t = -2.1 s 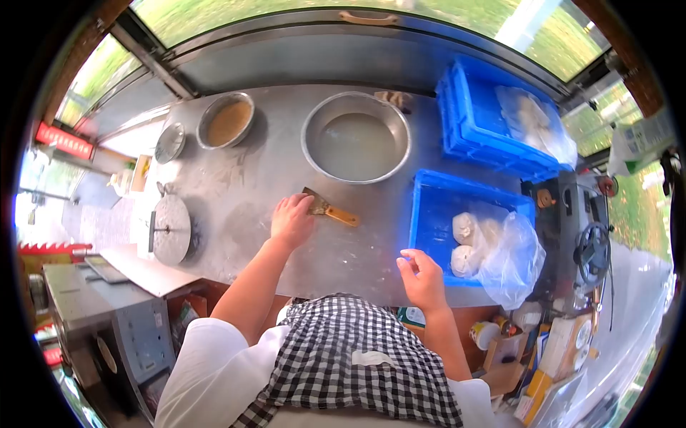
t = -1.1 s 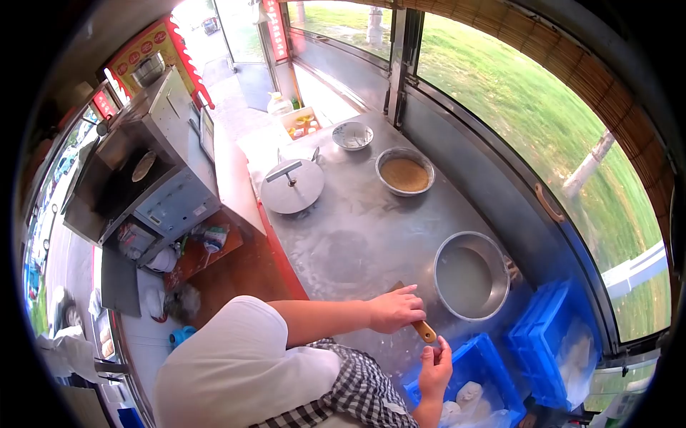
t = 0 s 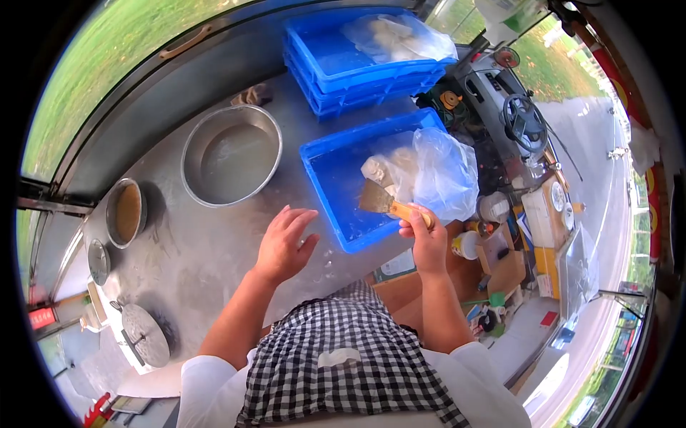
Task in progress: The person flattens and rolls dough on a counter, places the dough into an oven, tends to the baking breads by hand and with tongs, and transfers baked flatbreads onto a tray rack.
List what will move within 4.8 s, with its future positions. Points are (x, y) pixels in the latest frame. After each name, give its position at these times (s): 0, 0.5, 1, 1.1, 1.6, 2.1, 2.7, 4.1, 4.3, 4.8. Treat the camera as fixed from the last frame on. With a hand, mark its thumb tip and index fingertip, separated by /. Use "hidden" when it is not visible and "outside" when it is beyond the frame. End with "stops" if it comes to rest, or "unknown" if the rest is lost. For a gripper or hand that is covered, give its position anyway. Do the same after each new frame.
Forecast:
wooden-handled metal scraper: (392, 207) (441, 176) (463, 164) (464, 162) (460, 161) (464, 163) (467, 156) (422, 152) (421, 152) (417, 151)
clear plastic sheet: (441, 174) (441, 174) (446, 169) (449, 167) (446, 169) (451, 168) (455, 161) (442, 153) stops
left hand: (315, 236)/(315, 214) (398, 197)/(393, 178) (415, 180)/(403, 174) (424, 180)/(413, 173) (410, 177)/(404, 178) (429, 188)/(422, 175) (439, 188)/(437, 174) (384, 180)/(389, 171) (384, 179)/(389, 169) (375, 180)/(378, 167)
right hand: (415, 211)/(408, 205) (460, 182)/(454, 178) (483, 171)/(475, 166) (483, 169)/(475, 165) (481, 165)/(472, 161) (484, 168)/(475, 164) (489, 162)/(479, 157) (431, 151)/(431, 147) (430, 151)/(430, 147) (424, 150)/(424, 146)

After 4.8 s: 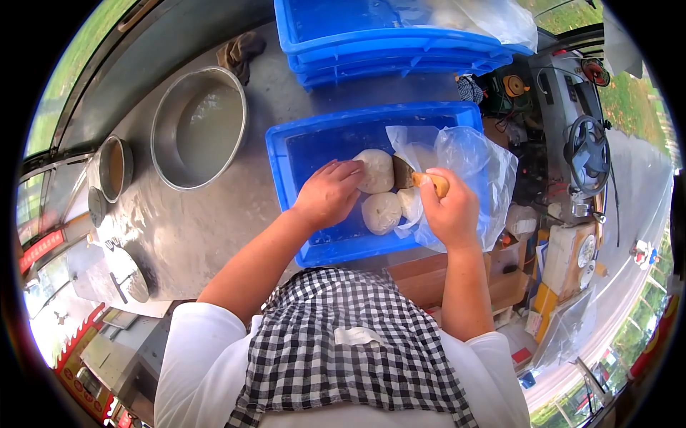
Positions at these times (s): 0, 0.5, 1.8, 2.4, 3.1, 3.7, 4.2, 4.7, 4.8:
wooden-handled metal scraper: (416, 178) (418, 172) (391, 209) (382, 212) (386, 221) (418, 185) (415, 173) (402, 172) (395, 172)
piece of white dough: (373, 171) (373, 171) (373, 171) (373, 171) (373, 171) (373, 170) (366, 170) (355, 169) (352, 169)
left hand: (354, 192)/(363, 175) (352, 195)/(358, 160) (390, 243)/(387, 208) (389, 244)/(385, 213) (370, 229)/(369, 215) (364, 183)/(372, 166) (360, 185)/(348, 162) (354, 182)/(335, 159) (354, 181)/(334, 159)
right hand: (426, 181)/(431, 172) (429, 168)/(428, 166) (407, 224)/(401, 206) (395, 223)/(388, 209) (398, 244)/(393, 227) (433, 187)/(439, 180) (436, 166)/(431, 167) (421, 166)/(416, 169) (414, 166)/(409, 168)

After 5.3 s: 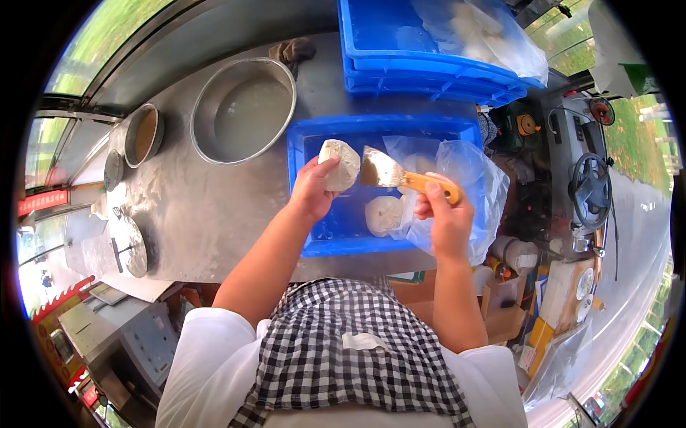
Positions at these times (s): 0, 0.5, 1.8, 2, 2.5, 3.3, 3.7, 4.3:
wooden-handled metal scraper: (407, 179) (402, 188) (326, 232) (333, 228) (357, 193) (204, 217) (191, 220) (186, 203)
piece of white dough: (339, 165) (230, 116) (252, 142) (250, 143) (184, 157) (167, 232) stops
left hand: (334, 154)/(338, 152) (235, 115)/(230, 108) (260, 145)/(258, 135) (258, 142)/(258, 137) (170, 152)/(182, 140) (173, 230)/(160, 215) (170, 223)/(159, 210) (185, 235)/(176, 215)
right hand: (434, 182)/(428, 176) (428, 193)/(424, 187) (336, 244)/(339, 237) (346, 240)/(347, 232) (379, 200)/(380, 191) (198, 222)/(209, 211) (184, 219)/(193, 213) (186, 221)/(178, 206)

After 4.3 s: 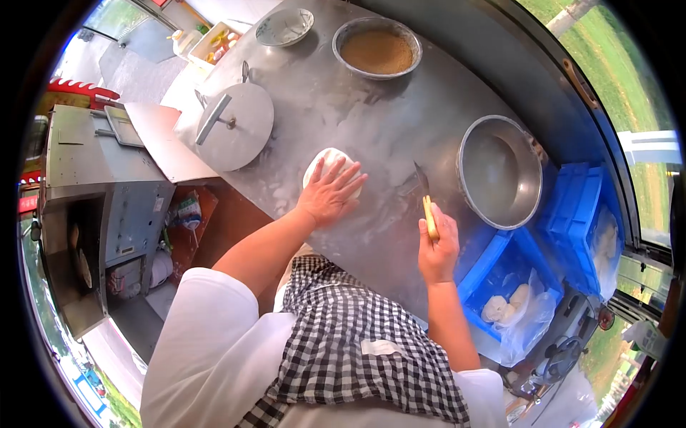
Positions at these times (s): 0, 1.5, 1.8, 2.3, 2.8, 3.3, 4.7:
piece of white dough: (331, 177) (321, 166) (324, 162) (324, 162) (324, 164) (322, 168) (339, 174)
left hand: (356, 201)/(364, 172) (289, 157)/(291, 137) (291, 161)/(293, 141) (291, 162)/(293, 140) (291, 161)/(292, 141) (290, 162)/(291, 142) (345, 191)/(353, 159)
right hand: (423, 222)/(435, 205) (318, 158)/(309, 162) (337, 108)/(325, 113) (392, 29)/(383, 34) (320, 153)/(310, 163) (331, 155)/(315, 161) (381, 162)/(367, 163)

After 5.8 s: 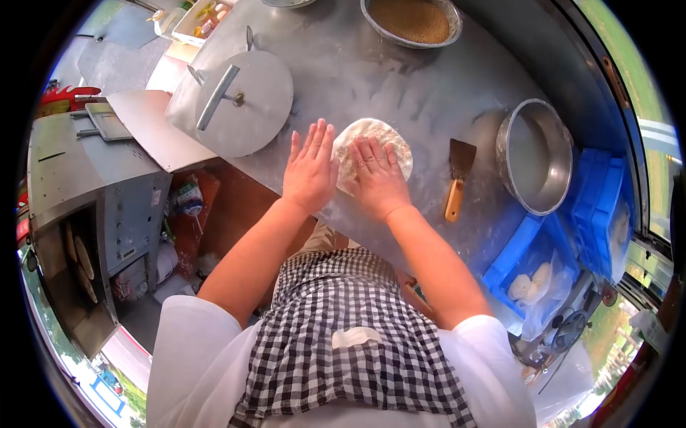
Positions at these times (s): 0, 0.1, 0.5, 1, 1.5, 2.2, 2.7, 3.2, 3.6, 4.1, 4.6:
left hand: (334, 167)/(333, 133) (329, 163)/(330, 130) (369, 170)/(363, 130) (395, 176)/(407, 143) (376, 213)/(389, 179) (405, 204)/(418, 164) (386, 151)/(385, 113) (375, 188)/(382, 152) (373, 228)/(383, 191) (401, 194)/(415, 156) (379, 149)/(375, 112)
right hand: (347, 176)/(357, 143) (347, 176)/(357, 143) (386, 158)/(398, 130) (411, 155)/(424, 133) (405, 179)/(412, 153) (432, 176)/(439, 158) (423, 166)/(420, 156) (425, 161)/(417, 154) (429, 168)/(420, 161) (438, 156)/(429, 150) (422, 119)/(403, 121)

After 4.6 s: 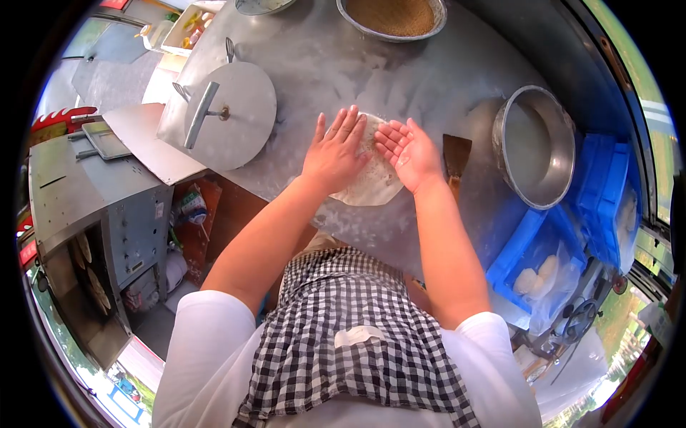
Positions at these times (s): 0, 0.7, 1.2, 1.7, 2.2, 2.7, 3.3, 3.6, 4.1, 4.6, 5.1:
wooden-handled metal scraper: (454, 175) (454, 175) (454, 175) (454, 175) (452, 176) (471, 183) stops
round metal dough press with handle: (228, 116) (228, 116) (228, 116) (228, 116) (228, 116) (253, 116) (369, 170) (366, 172) (364, 166) (364, 161) (362, 159)
left hand: (367, 151)/(360, 114) (315, 191)/(307, 161) (295, 190)/(286, 167) (271, 186)/(259, 164) (210, 128)/(190, 112) (236, 120)/(230, 108) (368, 172)/(366, 152) (351, 140)/(349, 121) (365, 149)/(355, 112) (361, 147)/(353, 109) (363, 160)/(359, 145)
right hand: (409, 117)/(390, 121) (500, 119)/(499, 112) (516, 136)/(517, 133) (378, 154)/(381, 138) (444, 170)/(457, 152) (465, 191)/(477, 176) (438, 171)/(453, 153) (398, 157)/(407, 130) (377, 148)/(388, 115) (376, 146)/(387, 114) (379, 146)/(395, 116)

